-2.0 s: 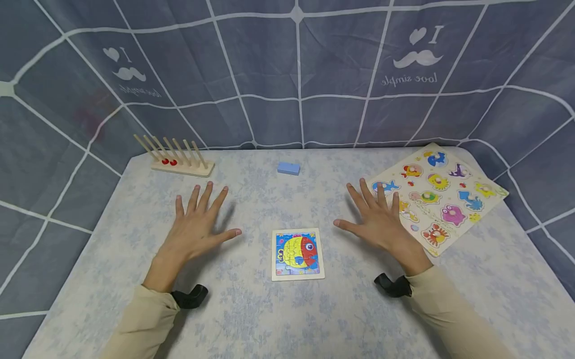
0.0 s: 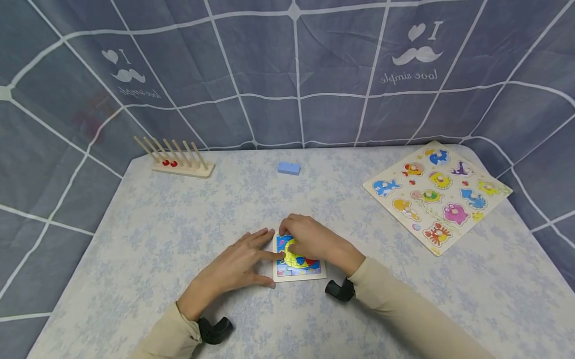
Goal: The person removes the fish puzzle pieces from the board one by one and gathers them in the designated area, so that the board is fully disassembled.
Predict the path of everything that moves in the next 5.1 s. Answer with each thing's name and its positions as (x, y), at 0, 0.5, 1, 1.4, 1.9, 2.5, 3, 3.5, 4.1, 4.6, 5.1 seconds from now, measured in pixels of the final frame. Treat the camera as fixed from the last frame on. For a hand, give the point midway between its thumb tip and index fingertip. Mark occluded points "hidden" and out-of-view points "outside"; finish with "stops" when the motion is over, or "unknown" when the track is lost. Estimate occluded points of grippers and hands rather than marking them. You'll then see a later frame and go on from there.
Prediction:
blue corner jigsaw piece with yellow tip: (283, 241) (283, 241) (283, 241) (283, 241) (283, 241) (283, 241) (283, 241) (282, 240) (282, 240) (292, 239) (333, 239)
right hand: (281, 243) (281, 242) (281, 241) (279, 241) (282, 240) (280, 242) (281, 242) (280, 243) (273, 242) (287, 236) (327, 235)

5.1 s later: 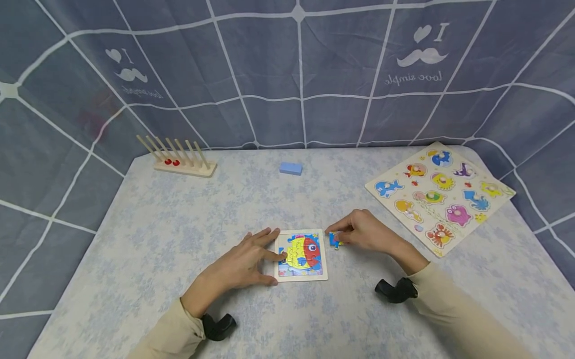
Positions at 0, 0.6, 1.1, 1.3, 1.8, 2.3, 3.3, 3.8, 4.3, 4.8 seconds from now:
blue, yellow and red edge jigsaw piece: (300, 240) (300, 240) (300, 240) (300, 240) (300, 240) (300, 240) (299, 240) (295, 242) (313, 238) (356, 242)
right hand: (329, 236) (335, 239) (338, 241) (338, 240) (331, 233) (293, 240) (290, 241) (294, 240) (313, 234) (356, 236)

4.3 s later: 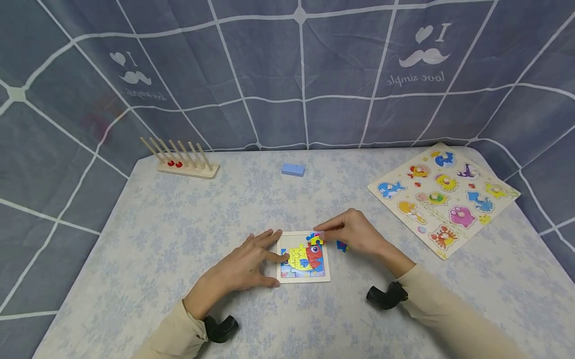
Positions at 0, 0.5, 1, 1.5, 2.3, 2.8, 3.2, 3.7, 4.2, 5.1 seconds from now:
blue, yellow and red edge jigsaw piece: (315, 239) (359, 243) (362, 243) (362, 244) (361, 244) hidden hidden hidden hidden hidden
right hand: (315, 235) (359, 237) (362, 239) (362, 240) (362, 234) (324, 235) (304, 241) (307, 241) (307, 245) (309, 239)

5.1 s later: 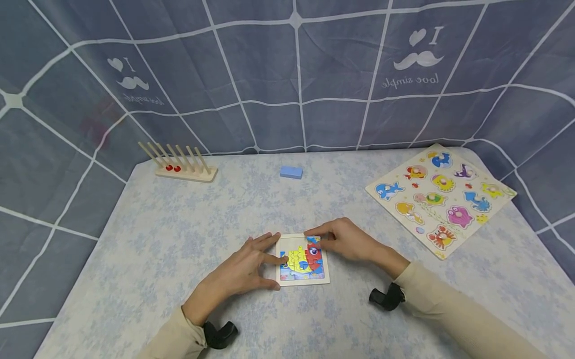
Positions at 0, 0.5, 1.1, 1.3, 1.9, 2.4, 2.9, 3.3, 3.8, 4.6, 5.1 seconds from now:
blue and red fish-eye corner jigsaw piece: (314, 244) (331, 237) (380, 242) (384, 245) stops
right hand: (308, 240) (327, 234) (375, 238) (379, 241) (380, 241) (382, 242) (353, 240) (300, 258) (290, 261) stops

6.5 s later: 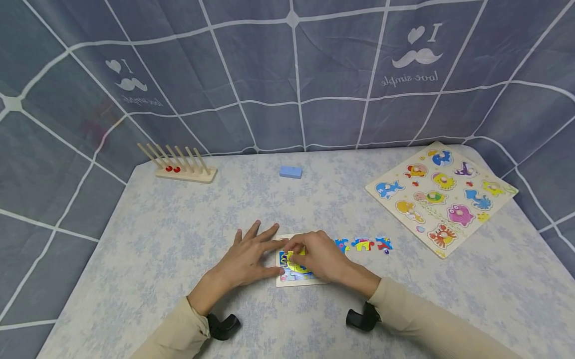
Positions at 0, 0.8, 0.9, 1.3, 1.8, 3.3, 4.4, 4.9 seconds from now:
blue and yellow fish-tail jigsaw piece: (287, 259) (321, 257) (331, 256) (347, 262) (345, 264) hidden hidden hidden
right hand: (285, 257) (319, 255) (328, 255) (345, 260) (347, 263) (302, 257) (304, 259) (297, 260)

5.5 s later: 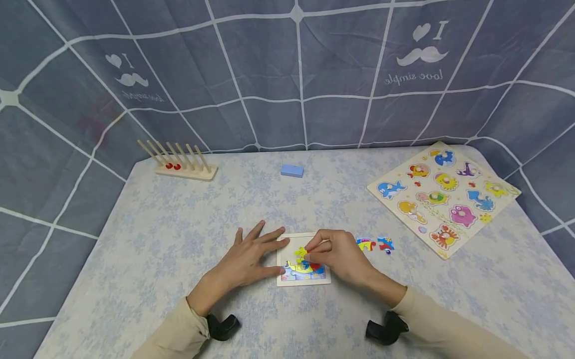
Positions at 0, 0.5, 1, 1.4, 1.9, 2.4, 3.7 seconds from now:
yellow fish-body jigsaw piece: (303, 256) (341, 254) (367, 259) (368, 261) (367, 263) (369, 266) hidden
right hand: (303, 256) (342, 252) (369, 259) (369, 260) (368, 262) (354, 251) (316, 261)

